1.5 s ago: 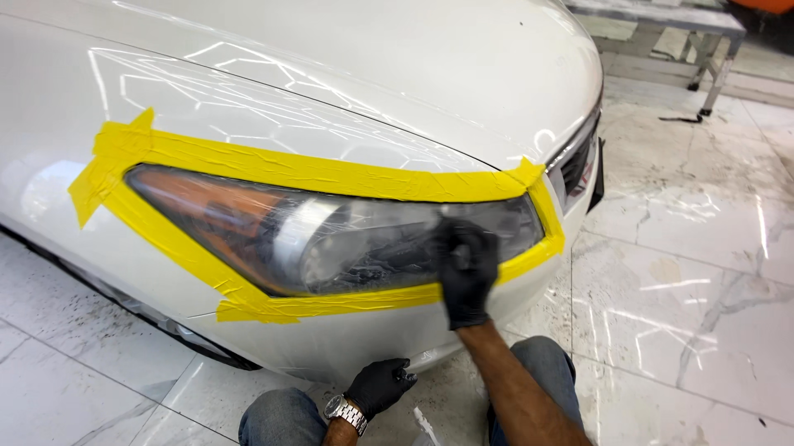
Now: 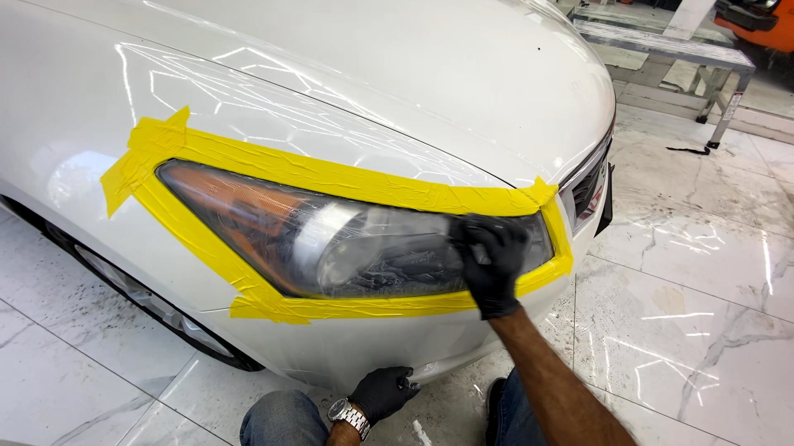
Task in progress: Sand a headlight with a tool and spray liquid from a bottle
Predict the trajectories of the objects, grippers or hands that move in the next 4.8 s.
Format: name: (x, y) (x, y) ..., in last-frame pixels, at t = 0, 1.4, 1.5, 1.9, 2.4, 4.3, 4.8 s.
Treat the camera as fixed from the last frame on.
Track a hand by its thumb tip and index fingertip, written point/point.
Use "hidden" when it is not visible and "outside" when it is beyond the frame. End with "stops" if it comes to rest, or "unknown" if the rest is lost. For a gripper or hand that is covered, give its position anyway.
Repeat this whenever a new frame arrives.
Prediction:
small gray folded sandpaper: (457, 229) (328, 245) (387, 237) (519, 222) (393, 219) (378, 217) (375, 221)
right hand: (450, 234)/(461, 230) (337, 255)/(340, 253) (388, 245)/(404, 240) (520, 228)/(534, 226) (405, 227)/(404, 208) (391, 228)/(395, 204) (390, 232)/(396, 207)

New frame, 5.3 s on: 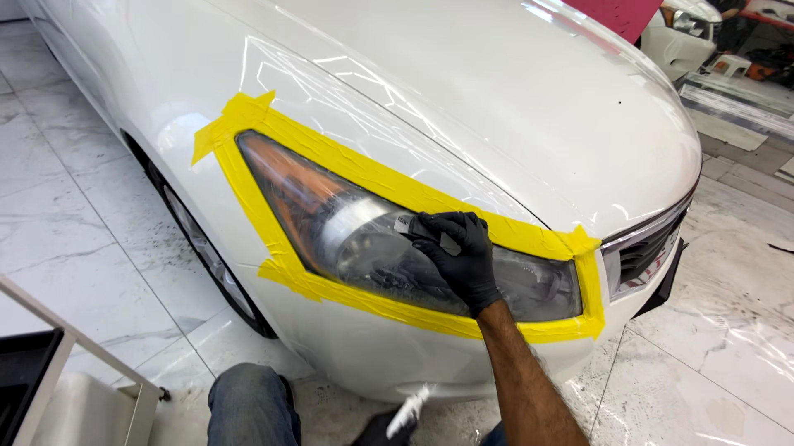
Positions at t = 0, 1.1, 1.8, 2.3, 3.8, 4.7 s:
small gray folded sandpaper: (406, 224) (455, 201) (570, 257) (490, 235) (434, 223) (466, 247)
white plastic spray bottle: (404, 427) (274, 379) (322, 378) (225, 392) (210, 361) (215, 367)
left hand: (414, 411)/(427, 395) (344, 257)/(328, 298) (409, 270)/(386, 289) (242, 273)/(256, 298) (213, 288)/(229, 255) (220, 287)/(239, 260)
right hand: (416, 240)/(423, 218) (462, 213)/(473, 194) (574, 262)/(589, 255) (493, 246)/(510, 235) (441, 237)/(447, 220) (468, 260)/(480, 243)

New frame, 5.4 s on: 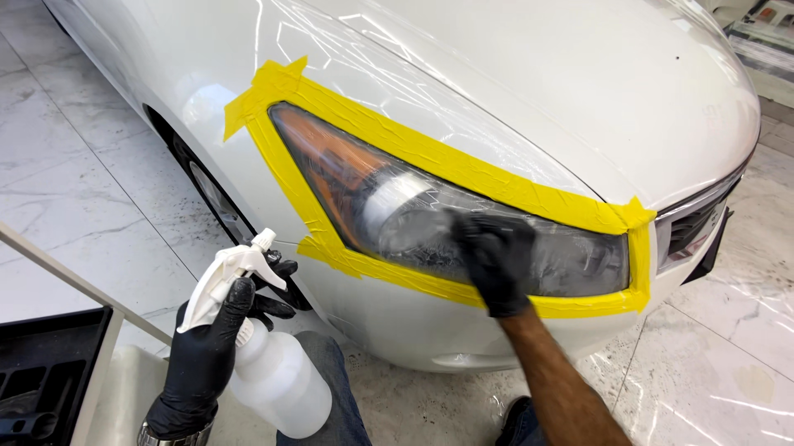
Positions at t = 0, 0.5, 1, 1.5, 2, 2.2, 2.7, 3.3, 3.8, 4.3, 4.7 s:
small gray folded sandpaper: (455, 219) (402, 212) (573, 231) (514, 239) (486, 223) (486, 228) (563, 239) (596, 265) (389, 237) (534, 251) (408, 253)
white plastic spray bottle: (263, 356) (259, 359) (261, 355) (269, 354) (273, 355) (285, 348) (271, 356) (267, 355) (270, 358) (254, 360) (263, 359)
left hand: (250, 278)/(264, 245) (242, 287)/(266, 285) (245, 280)/(269, 280) (249, 277)/(268, 275) (244, 283)/(275, 287) (252, 282)/(284, 281) (237, 283)/(270, 285) (245, 278)/(266, 279) (255, 288)/(275, 281) (236, 291)/(251, 274) (251, 289)/(270, 275)
right hand: (436, 228)/(440, 206) (407, 221)/(411, 224) (569, 241)/(588, 247) (500, 247)/(523, 253) (486, 230)/(496, 225) (492, 236)/(503, 232) (555, 247)/(576, 244) (586, 273)/(607, 277) (391, 243)/(396, 245) (540, 256)/(547, 261) (408, 258)/(407, 260)

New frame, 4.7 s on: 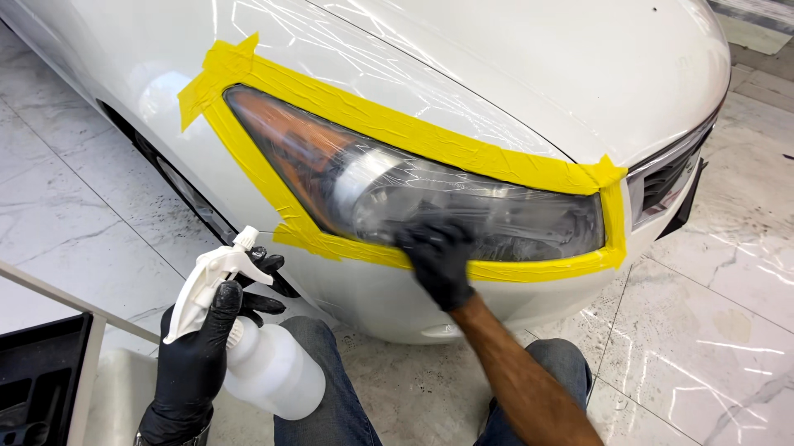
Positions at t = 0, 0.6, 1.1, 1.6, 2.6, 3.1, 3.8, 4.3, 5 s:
small gray folded sandpaper: (395, 232) (398, 229) (509, 235) (387, 230) (501, 215) (425, 212) (601, 200) (388, 214) (408, 199)
white plastic spray bottle: (257, 349) (243, 358) (241, 357) (250, 356) (253, 347) (253, 352) (240, 356) (283, 347) (253, 356)
left hand: (235, 282)/(255, 266) (215, 290)/(235, 276) (210, 284)/(237, 277) (218, 287)/(248, 286) (215, 278)/(246, 280) (214, 288)/(244, 286) (192, 292)/(221, 288) (239, 318)/(272, 281) (212, 293)/(242, 284)
right hand: (395, 236)/(394, 238) (398, 235)/(397, 231) (516, 235)/(523, 241) (392, 236)/(392, 236) (500, 219)/(508, 218) (416, 223)/(416, 216) (590, 210)/(609, 213) (386, 218)/(388, 214) (405, 199)/(415, 195)

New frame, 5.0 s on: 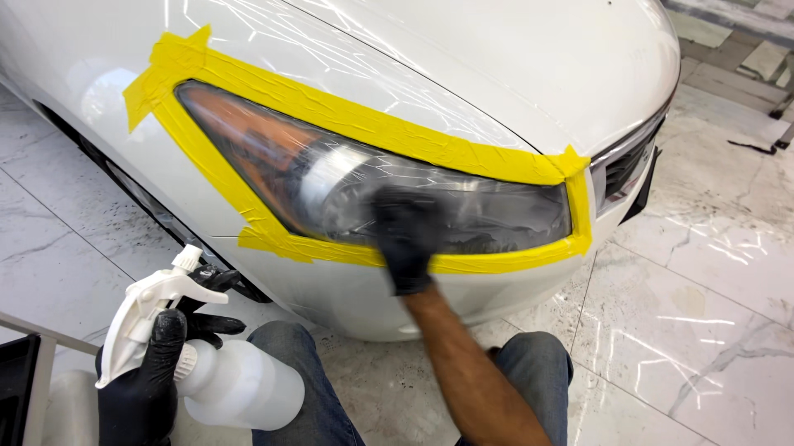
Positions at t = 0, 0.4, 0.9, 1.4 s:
small gray folded sandpaper: (378, 197) (456, 176) (518, 190) (514, 193)
white plastic spray bottle: (220, 372) (217, 367) (209, 369) (234, 360)
left hand: (170, 308)/(204, 295) (162, 306)/(201, 297) (146, 311)/(194, 299) (181, 303)/(225, 292)
right hand: (376, 197)/(385, 192) (452, 185)/(458, 186) (506, 199)/(523, 199) (505, 197)/(518, 200)

